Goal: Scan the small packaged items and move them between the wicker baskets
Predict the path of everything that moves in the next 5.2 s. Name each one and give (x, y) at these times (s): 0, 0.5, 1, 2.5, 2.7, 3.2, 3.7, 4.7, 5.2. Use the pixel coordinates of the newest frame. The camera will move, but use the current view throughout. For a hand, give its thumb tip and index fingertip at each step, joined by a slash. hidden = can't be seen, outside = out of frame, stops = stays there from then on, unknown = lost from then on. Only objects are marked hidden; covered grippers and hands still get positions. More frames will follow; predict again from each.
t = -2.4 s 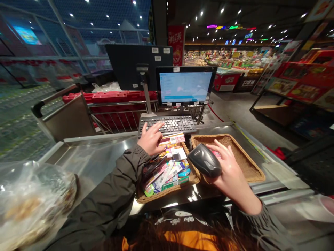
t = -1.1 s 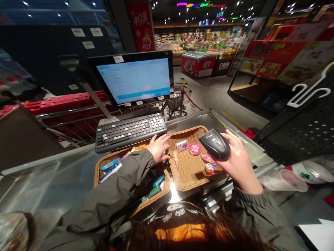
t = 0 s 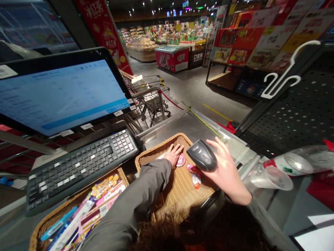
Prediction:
black barcode scanner: (202, 155) (201, 157) (206, 164) outside outside outside outside (228, 187) (223, 169)
round pink candy tin: (180, 160) (181, 168) (183, 169) (66, 194) (61, 206) (82, 228) (89, 227) (83, 231) (83, 231)
left hand: (175, 167)/(182, 155) (180, 174)/(180, 158) (182, 179)/(183, 159) (66, 212)/(40, 182) (62, 227)/(37, 197) outside/(76, 214) (86, 249)/(83, 214) (193, 188)/(197, 175) unknown
right hand: (198, 166)/(201, 154) (197, 166)/(199, 155) (202, 178)/(204, 163) outside outside outside outside (220, 198)/(225, 182) (219, 180)/(221, 167)

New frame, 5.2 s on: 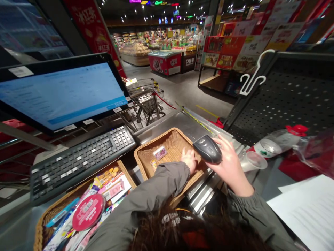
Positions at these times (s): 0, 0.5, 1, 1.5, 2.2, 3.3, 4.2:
black barcode scanner: (208, 149) (210, 149) (205, 151) (179, 170) (124, 224) (140, 212) (186, 164)
pink bottle-shaped candy pack: (184, 162) (176, 157) (169, 152) (133, 162) (73, 199) (104, 196) hidden
right hand: (205, 158)/(207, 149) (206, 157)/(209, 148) (200, 161)/(203, 150) (178, 180)/(174, 167) (128, 234)/(116, 217) (143, 223)/(135, 207) (185, 174)/(182, 158)

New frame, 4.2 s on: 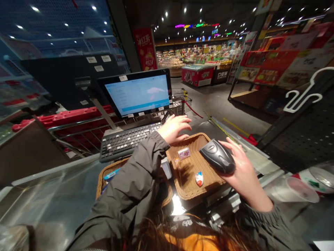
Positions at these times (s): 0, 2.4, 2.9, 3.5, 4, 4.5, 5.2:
black barcode scanner: (218, 157) (228, 148) (210, 155) (167, 186) (152, 200) (165, 188) (182, 171)
chocolate toy egg: (199, 179) (199, 163) (164, 148) (119, 171) (106, 182) (128, 181) (154, 185)
left hand: (186, 138)/(189, 133) (204, 154)/(205, 157) (153, 150)/(155, 154) (102, 176)/(95, 188) (84, 193)/(87, 194) (116, 188)/(119, 189) (146, 192)/(142, 195)
right hand: (215, 165)/(215, 151) (223, 155)/(226, 143) (210, 161)/(206, 153) (168, 192)/(158, 177) (153, 208)/(143, 193) (164, 200)/(159, 186) (183, 181)/(178, 171)

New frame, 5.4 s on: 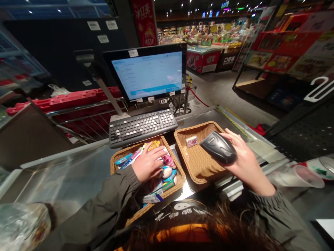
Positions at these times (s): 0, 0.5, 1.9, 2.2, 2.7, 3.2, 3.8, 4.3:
black barcode scanner: (219, 149) (237, 139) (243, 135) (245, 136) (216, 149) (189, 164) (197, 163) (203, 158)
small purple and white box: (192, 142) (192, 142) hidden (207, 124) (160, 111) (134, 126) (146, 146) (152, 169)
left hand: (163, 168)/(161, 167) (190, 144)/(194, 141) unknown
right hand: (217, 158)/(215, 147) (234, 148)/(234, 134) (239, 143)/(242, 127) (240, 145)/(242, 131) (216, 156)/(211, 144) (188, 175)/(182, 158) (198, 172)/(191, 159) (204, 168)/(199, 156)

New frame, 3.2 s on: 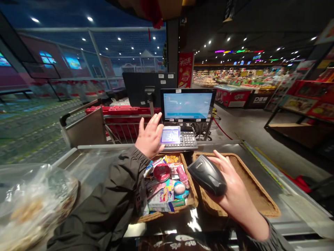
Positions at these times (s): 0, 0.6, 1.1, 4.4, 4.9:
black barcode scanner: (207, 176) (213, 179) (220, 177) (265, 178) (270, 187)
small purple and white box: (171, 135) (173, 153) (169, 178) hidden (158, 189)
left hand: (163, 143)/(165, 128) (167, 161)/(167, 146) (161, 185)/(167, 168) unknown
right hand: (205, 185)/(202, 168) (213, 188)/(209, 173) (219, 187)/(217, 174) (261, 186)/(263, 174) (266, 195)/(268, 182)

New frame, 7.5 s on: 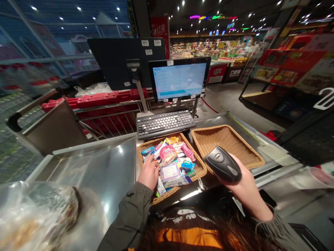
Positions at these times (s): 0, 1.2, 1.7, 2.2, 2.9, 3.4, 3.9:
black barcode scanner: (223, 165) (131, 183) (130, 165) (155, 155) (171, 148) hidden hidden
wicker basket: (227, 149) (227, 149) (224, 146) (291, 132) (252, 103) (154, 173) (166, 172)
wicker basket: (170, 165) (170, 165) (172, 164) (191, 159) (212, 157) (231, 154) (231, 154)
left hand: (157, 166)/(159, 167) (145, 190)/(140, 186) (144, 179)/(141, 181) (163, 172)/(160, 172) (186, 161)/(182, 163) unknown
right hand: (217, 172)/(219, 156) (252, 163)/(256, 166) (237, 159)/(236, 162) (292, 160)/(289, 161) (277, 144)/(261, 137) (187, 179)/(178, 177) (169, 193)/(163, 199)

